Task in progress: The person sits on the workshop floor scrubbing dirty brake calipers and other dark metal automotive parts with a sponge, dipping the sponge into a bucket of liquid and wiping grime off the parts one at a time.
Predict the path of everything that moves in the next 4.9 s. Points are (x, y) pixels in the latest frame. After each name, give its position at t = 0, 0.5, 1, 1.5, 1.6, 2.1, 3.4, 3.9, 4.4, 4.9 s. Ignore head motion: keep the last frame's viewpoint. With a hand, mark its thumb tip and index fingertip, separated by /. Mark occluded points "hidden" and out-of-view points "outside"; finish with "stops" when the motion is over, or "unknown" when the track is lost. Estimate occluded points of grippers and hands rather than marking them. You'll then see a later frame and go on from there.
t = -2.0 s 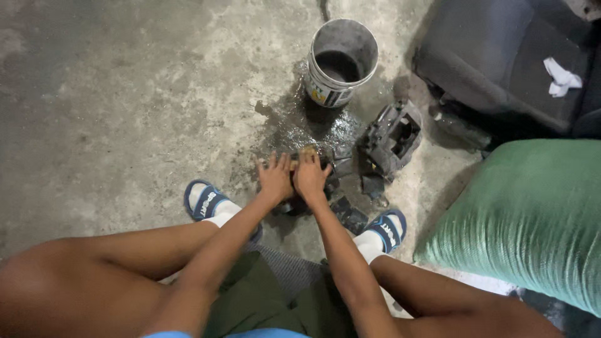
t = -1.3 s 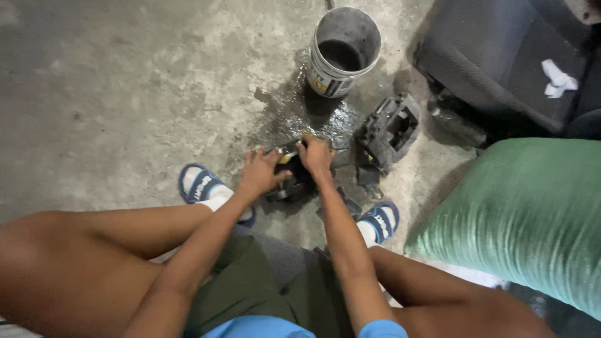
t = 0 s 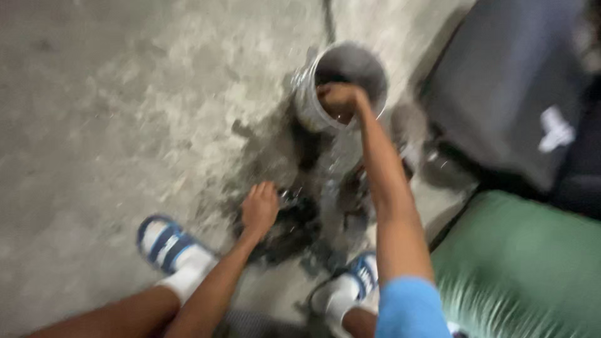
yellow-backed sandpaper piece: hidden (294, 170) (293, 177) (362, 79) (355, 76) hidden (284, 179) (308, 179) (306, 189) (328, 192)
yellow-backed sandpaper piece: hidden (286, 165) (267, 174) hidden hidden hidden (253, 180) (248, 169) (271, 166) (273, 187)
left hand: (274, 189)/(274, 187) (296, 173)/(303, 165) (270, 176)/(282, 168) (252, 191)/(254, 180) (251, 195)/(254, 184) (253, 194)/(254, 184) (263, 173)/(257, 166) (254, 167)/(254, 167) (274, 175)/(276, 163) (273, 212)/(276, 185)
right hand: (315, 103)/(309, 92) (292, 176)/(286, 167) (296, 177)/(293, 167) (351, 70)/(358, 69) (342, 76)/(347, 74) (314, 112)/(307, 103) (275, 183)/(277, 172) (337, 160)/(305, 149) (371, 186)/(321, 162) (353, 180)/(328, 166)

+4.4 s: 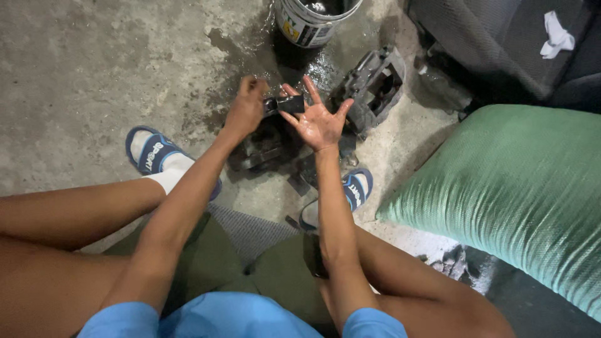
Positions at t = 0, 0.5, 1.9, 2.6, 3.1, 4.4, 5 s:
yellow-backed sandpaper piece: (291, 104) (316, 114) (292, 110) stops
yellow-backed sandpaper piece: (257, 86) (261, 111) (264, 107) (272, 104) (267, 112) stops
left hand: (260, 96)/(262, 84) (263, 137)/(264, 110) (275, 143)/(274, 108) (268, 140)/(271, 104) (268, 146)/(272, 106) (264, 142)/(271, 106) (266, 132)/(286, 104)
right hand: (357, 97)/(305, 75) (341, 98)/(316, 88) (283, 123)/(284, 113) (280, 124)/(284, 114) (282, 120)/(287, 109) (279, 125)/(280, 114) (279, 120)/(283, 109)

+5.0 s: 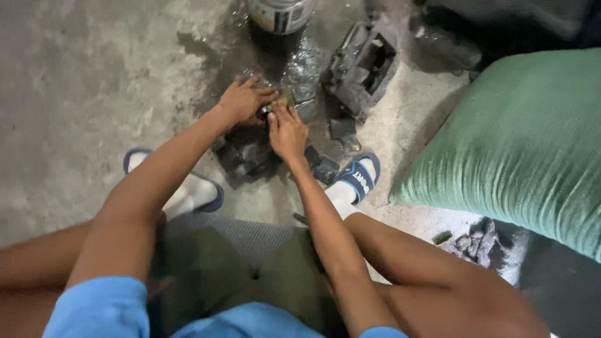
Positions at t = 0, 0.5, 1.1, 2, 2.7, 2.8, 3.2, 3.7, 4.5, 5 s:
yellow-backed sandpaper piece: (280, 103) (279, 107) (268, 112) (266, 110) (264, 108) (260, 107) (264, 107) (260, 102) (299, 85) (273, 98)
yellow-backed sandpaper piece: (256, 105) (256, 105) (254, 107) (243, 103) (243, 100) (243, 100) (241, 99) hidden hidden (238, 85)
left hand: (261, 128)/(277, 95) (255, 108)/(252, 102) (254, 110)/(252, 104) (240, 106)/(241, 102) (240, 103)/(239, 99) (241, 101)/(240, 99) (238, 102)/(238, 100) (237, 102)/(237, 98) (240, 90)/(237, 88) (235, 84)/(236, 80)
right hand: (271, 114)/(273, 101) (273, 101)/(273, 93) (265, 102)/(272, 101) (266, 121)/(262, 119) (265, 110)/(258, 106) (261, 102)/(258, 96) (265, 118)/(255, 109) (252, 106)/(246, 98) (296, 78)/(296, 80) (270, 99)/(274, 93)

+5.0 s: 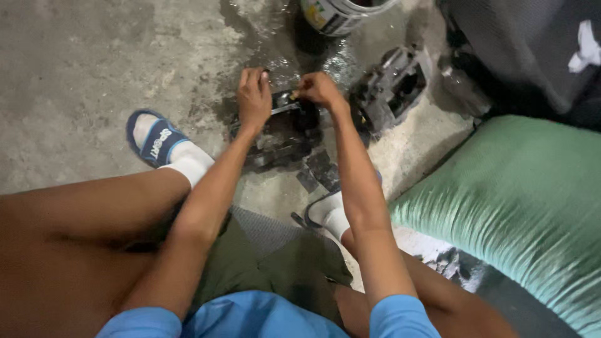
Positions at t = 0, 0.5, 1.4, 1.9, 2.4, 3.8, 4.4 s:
wet black brake caliper: (281, 131) (278, 130) (291, 124) stops
yellow-backed sandpaper piece: (295, 95) (310, 95) (335, 92) (335, 105) (327, 100) (353, 94) hidden
yellow-backed sandpaper piece: (266, 72) (258, 78) (246, 87) (247, 98) (251, 86) (263, 110) (253, 115)
left hand: (263, 71)/(263, 67) (255, 74)/(254, 72) (235, 86)/(240, 94) (237, 95)/(241, 98) (246, 90)/(248, 90) (278, 104)/(271, 97) (265, 109)/(263, 106)
right hand: (292, 95)/(296, 90) (312, 85)/(313, 90) (349, 88)/(341, 88) (351, 99)/(344, 101) (344, 90)/(338, 90) (347, 88)/(351, 92) (325, 95)/(343, 83)

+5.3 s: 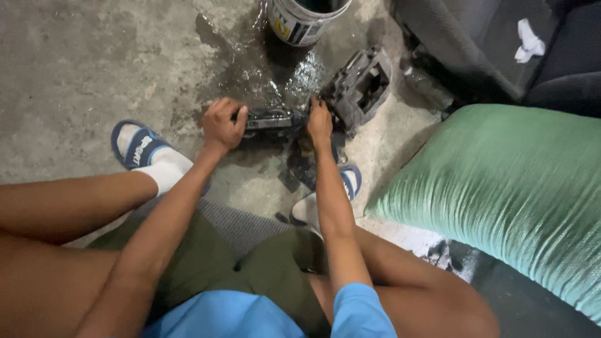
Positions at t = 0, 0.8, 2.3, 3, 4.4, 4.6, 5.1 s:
yellow-backed sandpaper piece: (236, 115) (257, 95) (250, 85) (230, 79) hidden hidden hidden
dark gray sandpaper piece: (313, 100) (315, 83) (270, 97) (305, 75) (291, 52) outside hidden
left hand: (245, 108)/(241, 109) (265, 95)/(258, 91) (264, 83)/(262, 82) (240, 76)/(237, 77) (254, 86)/(249, 76) (260, 103)/(255, 96) (262, 118)/(262, 111)
right hand: (314, 106)/(311, 92) (311, 81)/(319, 74) (269, 83)/(267, 84) (302, 63)/(296, 67) (288, 49)/(294, 50) outside (299, 44)/(301, 46)

